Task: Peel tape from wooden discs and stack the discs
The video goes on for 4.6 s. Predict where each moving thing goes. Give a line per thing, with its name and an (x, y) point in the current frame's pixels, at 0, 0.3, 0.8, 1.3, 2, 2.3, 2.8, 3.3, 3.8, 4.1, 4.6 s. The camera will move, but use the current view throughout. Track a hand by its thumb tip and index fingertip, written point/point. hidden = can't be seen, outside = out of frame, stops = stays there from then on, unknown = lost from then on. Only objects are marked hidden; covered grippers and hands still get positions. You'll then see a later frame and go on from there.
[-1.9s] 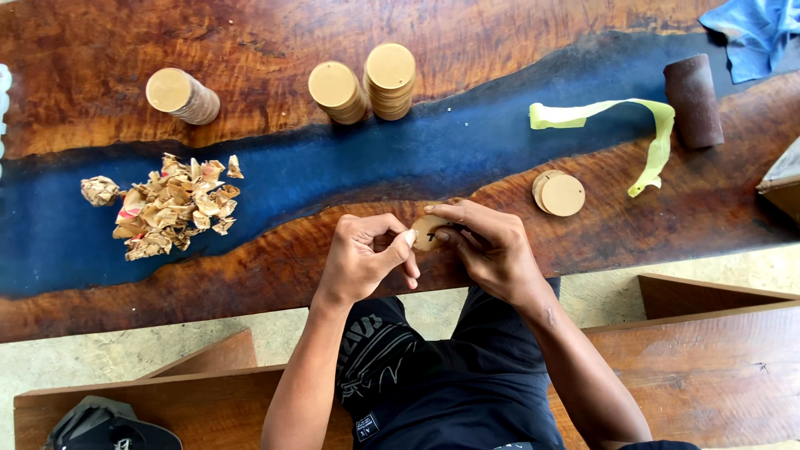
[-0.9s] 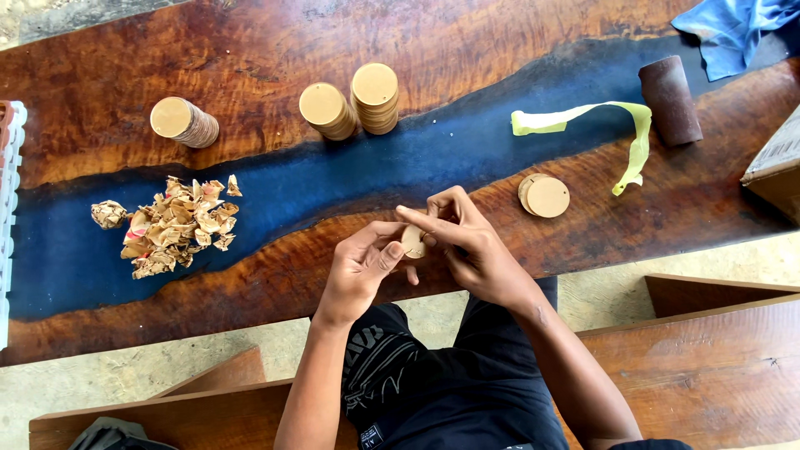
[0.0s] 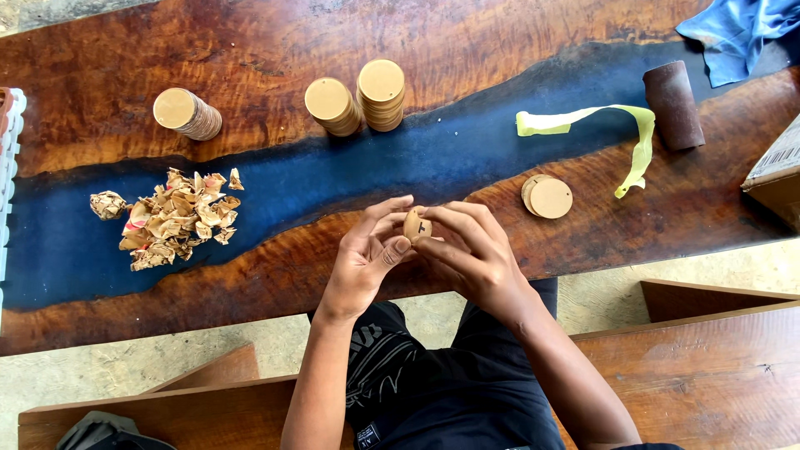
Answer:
round wooden disc: (418, 226) (418, 229) (420, 232) (422, 230) (422, 225) (423, 224) (426, 235) (412, 226) (410, 231) (414, 236) (400, 222)
left hand: (413, 240)/(412, 194) (417, 243)/(421, 207) (416, 243)/(426, 207) (416, 245)/(424, 208) (421, 245)/(421, 201) (422, 245)/(422, 202) (420, 251)/(424, 205) (395, 241)/(397, 196) (394, 239)/(410, 200) (399, 240)/(413, 207) (394, 231)/(399, 195)
right hand: (426, 237)/(416, 245) (425, 242)/(421, 245) (430, 240)/(430, 244) (436, 241)/(437, 242) (432, 239)/(426, 226) (427, 238)/(425, 235) (438, 225)/(446, 232) (433, 235)/(443, 240) (432, 224)/(426, 213) (435, 223)/(428, 219) (430, 230)/(429, 227)

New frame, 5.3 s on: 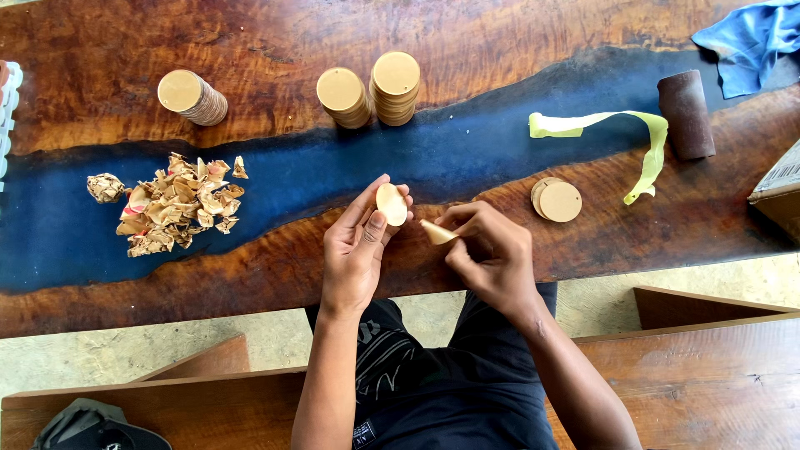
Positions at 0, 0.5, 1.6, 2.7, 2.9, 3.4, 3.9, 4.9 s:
round wooden disc: (391, 205) (400, 209) (401, 211) (400, 212) (400, 212) (399, 211) (398, 212) (342, 196)
piece of brown tape: (438, 233) (468, 205) (468, 208) hidden hidden hidden hidden hidden
left hand: (383, 215)/(386, 178) (392, 218)/(392, 181) (392, 219)/(396, 183) (392, 219)/(396, 182) (391, 219)/(395, 182) (391, 221)/(395, 183) (389, 222)/(395, 184) (336, 205)/(328, 172)
right hand: (450, 240)/(449, 243) (461, 216)/(475, 213) (473, 199)/(473, 182) (459, 212)/(445, 197) (460, 213)/(454, 196) (452, 212)/(447, 193) (462, 209)/(452, 196) (439, 205)/(437, 186)

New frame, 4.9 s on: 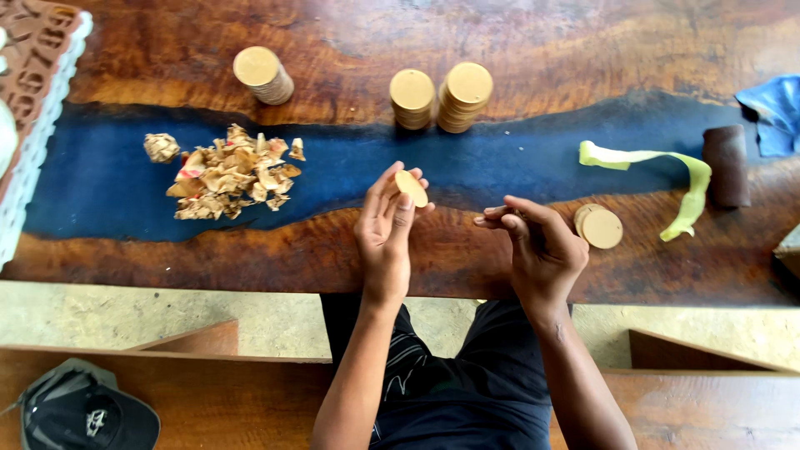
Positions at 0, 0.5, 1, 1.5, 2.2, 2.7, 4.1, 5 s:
round wooden disc: (411, 189) (397, 187) (383, 185) (369, 183) (413, 95) stops
round wooden disc: (602, 229) (602, 229) (602, 229) (602, 229) (602, 229) (602, 229) (607, 225) (475, 223)
left hand: (408, 197)/(399, 164) (391, 196)/(382, 166) (374, 192)/(377, 168) (363, 192)/(383, 171) (389, 194)/(419, 179) (393, 193)/(426, 186) (454, 213)/(468, 204) (476, 222)/(476, 231)
right hand: (505, 211)/(506, 194) (328, 177)/(314, 176) (259, 167)/(262, 162) (381, 197)/(336, 151) (413, 122)/(416, 76) (408, 116)/(414, 58) (620, 239)/(667, 213) (492, 229)/(499, 209)

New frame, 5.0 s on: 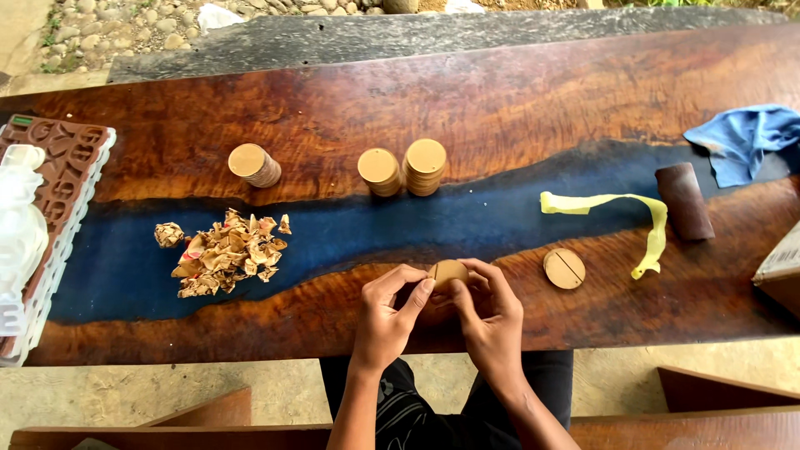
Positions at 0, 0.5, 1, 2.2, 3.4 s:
right hand: (453, 284)/(459, 264) (454, 283)/(459, 282) (446, 292)/(444, 276) (455, 286)/(456, 283) (456, 285)/(459, 279)

